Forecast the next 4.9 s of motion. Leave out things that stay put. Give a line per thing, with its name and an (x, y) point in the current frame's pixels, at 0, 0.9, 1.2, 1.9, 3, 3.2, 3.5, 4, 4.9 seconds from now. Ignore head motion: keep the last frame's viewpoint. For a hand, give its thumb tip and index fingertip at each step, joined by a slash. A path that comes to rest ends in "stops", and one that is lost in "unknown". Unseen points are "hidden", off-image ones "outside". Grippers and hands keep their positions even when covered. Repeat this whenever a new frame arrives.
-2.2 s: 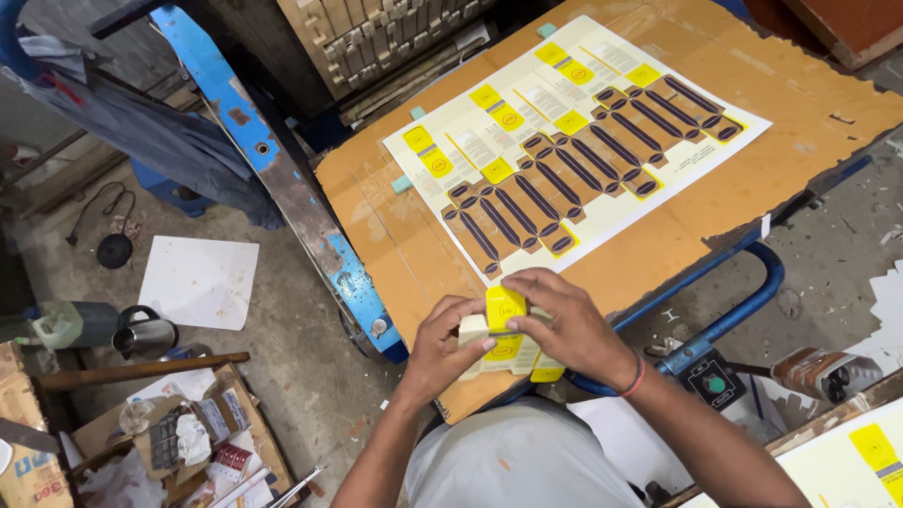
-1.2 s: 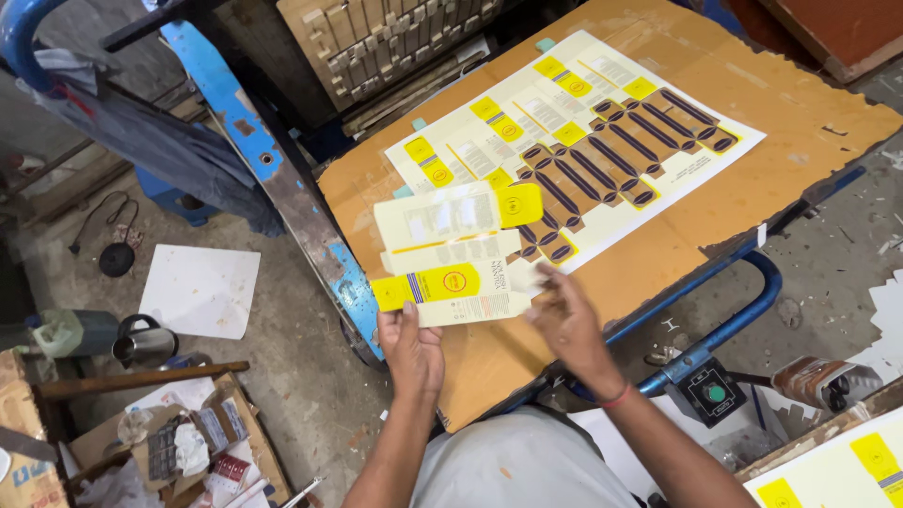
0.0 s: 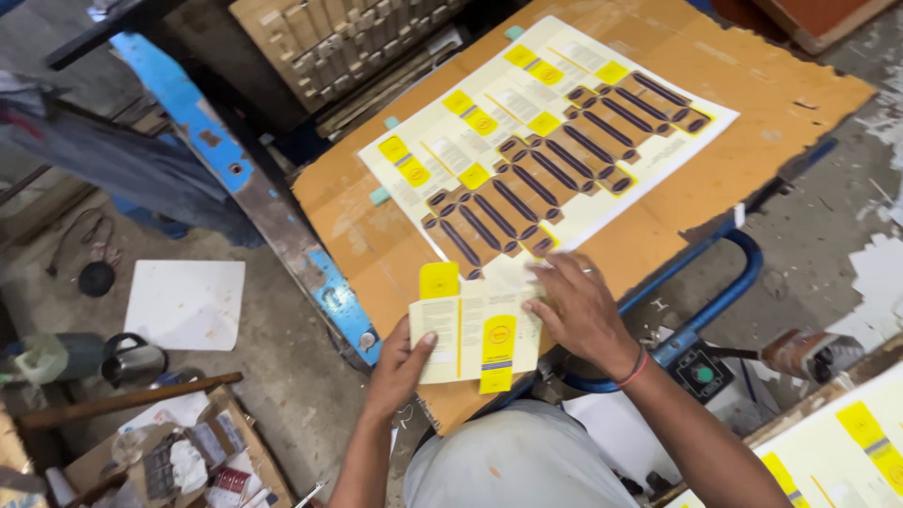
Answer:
yellow and cream carton blank: (476, 333) (493, 353) (493, 353) (501, 355) (484, 358) (484, 361) (480, 355) (491, 329) (472, 339)
left hand: (433, 336)/(437, 317) (458, 336)/(463, 321) (460, 336)/(450, 329) (476, 333)/(467, 316) (470, 339)/(467, 320) (471, 343)/(469, 336) (440, 329)/(440, 333) (458, 333)/(460, 315) (426, 322)/(423, 322)
right hand: (528, 304)/(529, 273) (479, 333)/(482, 299) (483, 331)/(489, 316) (494, 320)/(494, 309) (482, 335)/(474, 314) (483, 342)/(486, 337) (515, 330)/(526, 330) (535, 296)/(521, 266) (524, 325)/(535, 323)

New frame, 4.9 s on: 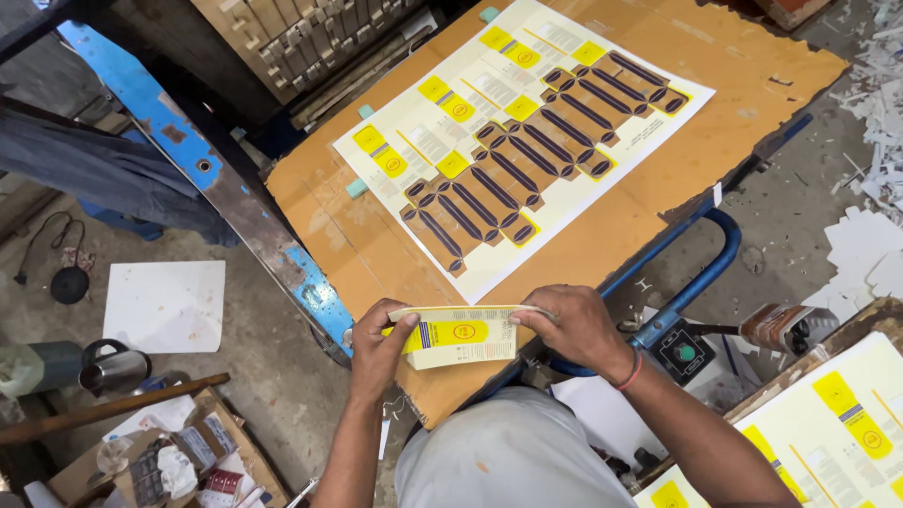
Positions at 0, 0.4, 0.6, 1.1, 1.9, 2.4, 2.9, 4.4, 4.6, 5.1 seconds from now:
yellow and cream carton blank: (463, 332) (467, 312) (459, 321) (463, 320) (472, 331) (463, 272) (530, 328) hidden hidden hidden
yellow and cream carton blank: (539, 49) (539, 49) (539, 49) (539, 49) (539, 49) (539, 49) (539, 49) (539, 49) (528, 25) (524, 28)
left hand: (416, 316)/(414, 316) (442, 330)/(437, 324) (452, 336)/(441, 332) (427, 315)/(418, 309) (449, 317)/(413, 293) (426, 304)/(386, 283) (501, 344)/(505, 310) (501, 114)/(488, 86) (501, 117)/(490, 93) (476, 84)/(483, 88)
right hand: (515, 316)/(527, 313) (507, 309)/(489, 276) (473, 342)/(468, 288) (516, 318)/(532, 319) (490, 321)/(491, 310) (522, 310)/(519, 293) (582, 362)/(577, 345) (558, 56)/(575, 34) (550, 59)/(567, 52) (552, 46)/(550, 53)

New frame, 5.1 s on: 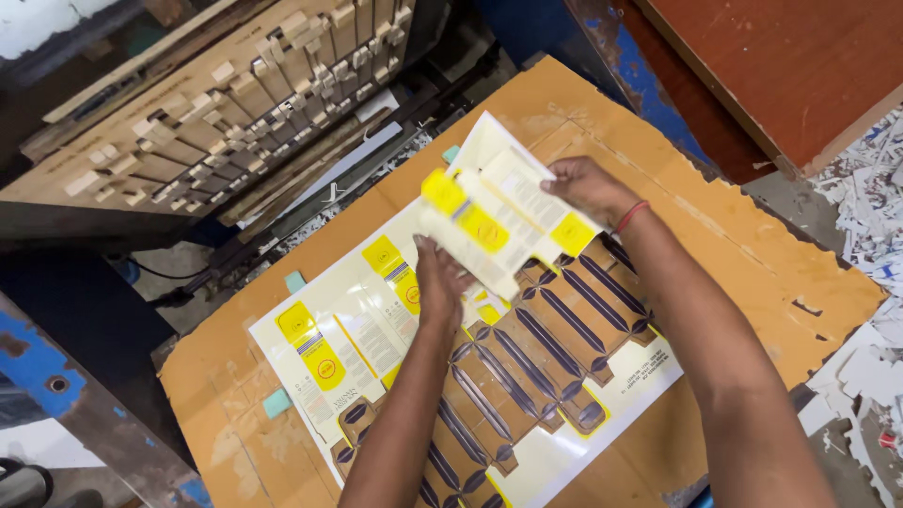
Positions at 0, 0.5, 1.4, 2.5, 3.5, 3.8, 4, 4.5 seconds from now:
yellow and cream carton blank: (501, 226) (353, 264) outside outside outside outside outside outside
left hand: (437, 239)/(450, 231) (342, 304)/(322, 289) outside outside outside outside outside outside
right hand: (542, 185)/(540, 190) (540, 179)/(554, 149) outside outside outside outside outside outside

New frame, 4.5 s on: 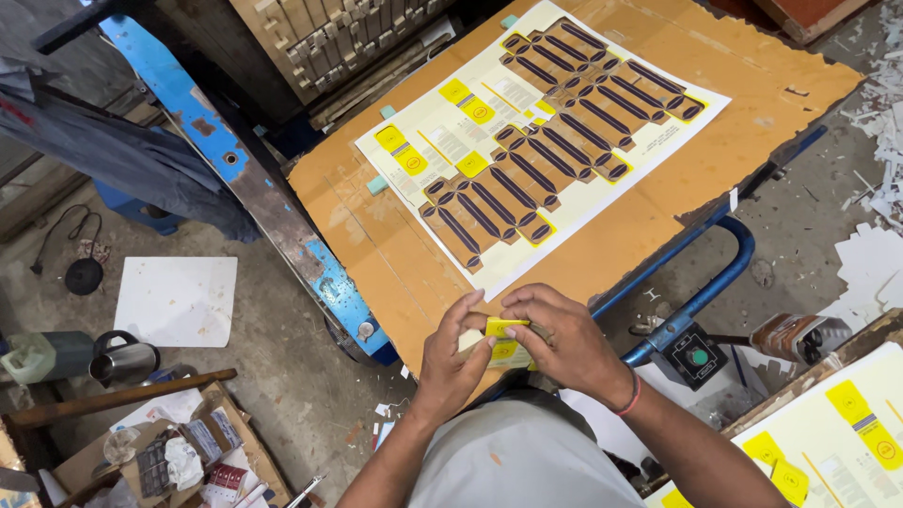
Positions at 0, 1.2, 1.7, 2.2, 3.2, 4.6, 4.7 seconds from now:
yellow and cream carton blank: (505, 346) (477, 323) (485, 319) (496, 337) (510, 341) (499, 351) (495, 350)
left hand: (490, 343)/(478, 294) (434, 317)/(434, 302) (440, 326)/(439, 307) (455, 324)/(458, 309) (481, 327)/(471, 321) (479, 324)/(476, 297) (478, 323)/(474, 295)
right hand: (512, 330)/(509, 315) (544, 309)/(546, 278) (548, 309)/(554, 307) (521, 314)/(515, 284) (506, 320)/(504, 291) (521, 311)/(499, 297) (508, 321)/(496, 297)

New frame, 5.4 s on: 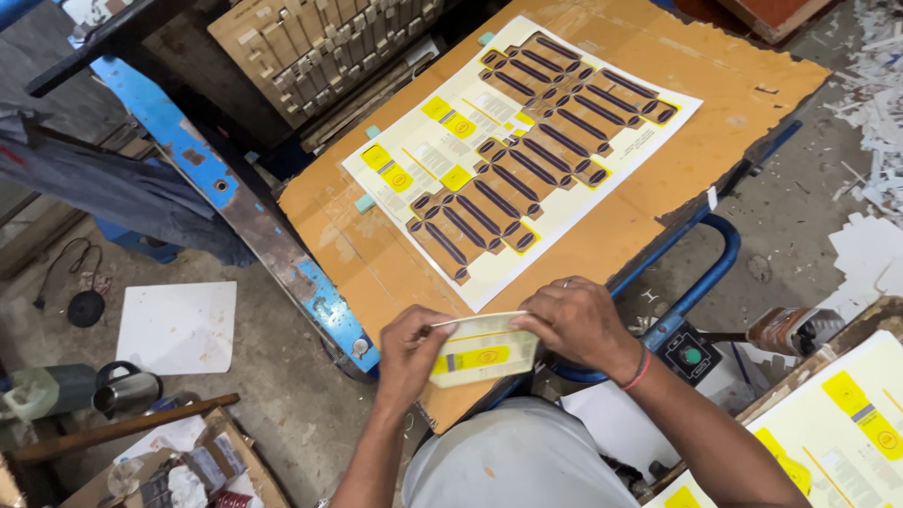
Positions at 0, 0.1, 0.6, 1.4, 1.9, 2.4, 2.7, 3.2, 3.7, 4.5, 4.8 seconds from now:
yellow and cream carton blank: (481, 349) (479, 346) (487, 315) (484, 335) (482, 326) (474, 322) (474, 332) (491, 325) (479, 306) (487, 304) (491, 356)
left hand: (450, 326)/(451, 324) (448, 323)/(445, 319) (459, 332)/(462, 325) (438, 323)/(439, 318) (441, 325)/(430, 304) (461, 332)/(434, 285) (471, 337)/(467, 323) (451, 324)/(447, 319) (437, 313)/(401, 272) (458, 317)/(453, 304) (459, 320)/(413, 295)
right hand: (515, 321)/(533, 319) (520, 321)/(536, 319) (497, 334)/(501, 274) (532, 323)/(546, 319) (539, 316)/(550, 311) (490, 333)/(478, 279) (487, 336)/(492, 327) (530, 324)/(535, 319) (524, 313)/(524, 305) (496, 344)/(512, 273) (504, 335)/(514, 329)

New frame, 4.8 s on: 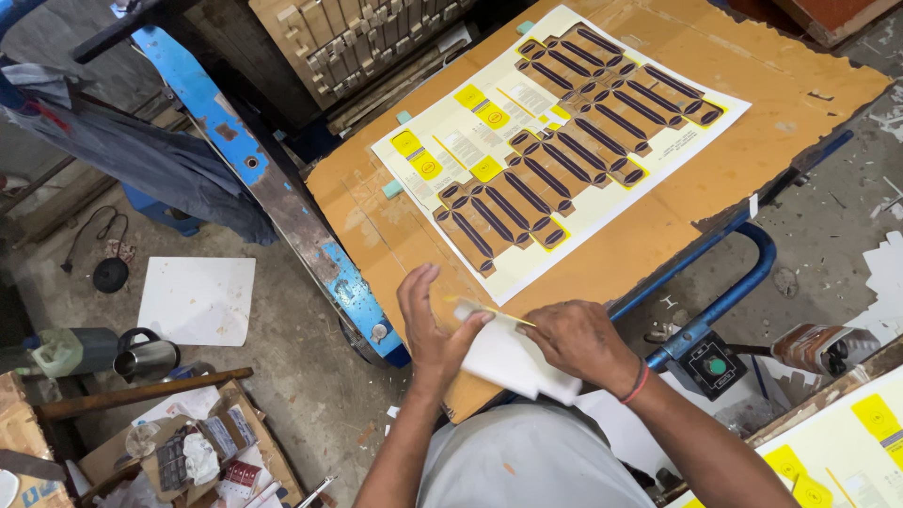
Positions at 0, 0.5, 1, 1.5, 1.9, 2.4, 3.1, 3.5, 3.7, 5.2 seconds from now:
yellow and cream carton blank: (508, 353) (467, 306) (508, 335) (494, 314) (496, 326) (438, 332) (381, 284) (380, 225) (390, 179) (494, 152)
left hand: (477, 315)/(434, 287) (452, 312)/(439, 287) (498, 336)/(491, 306) (466, 329)/(452, 297) (466, 341)/(457, 323) (427, 344)/(435, 321) (398, 252)/(430, 253) (409, 224)/(436, 226) (412, 176)/(441, 179) (479, 124)/(489, 123)
right hand: (522, 332)/(532, 327) (530, 336)/(517, 308) (525, 320)/(515, 277) (531, 317)/(540, 307) (533, 321)/(538, 312) (471, 330)/(472, 316) (403, 271)/(407, 256) (402, 216)/(405, 201) (415, 169)/(429, 135) (522, 170)/(539, 166)

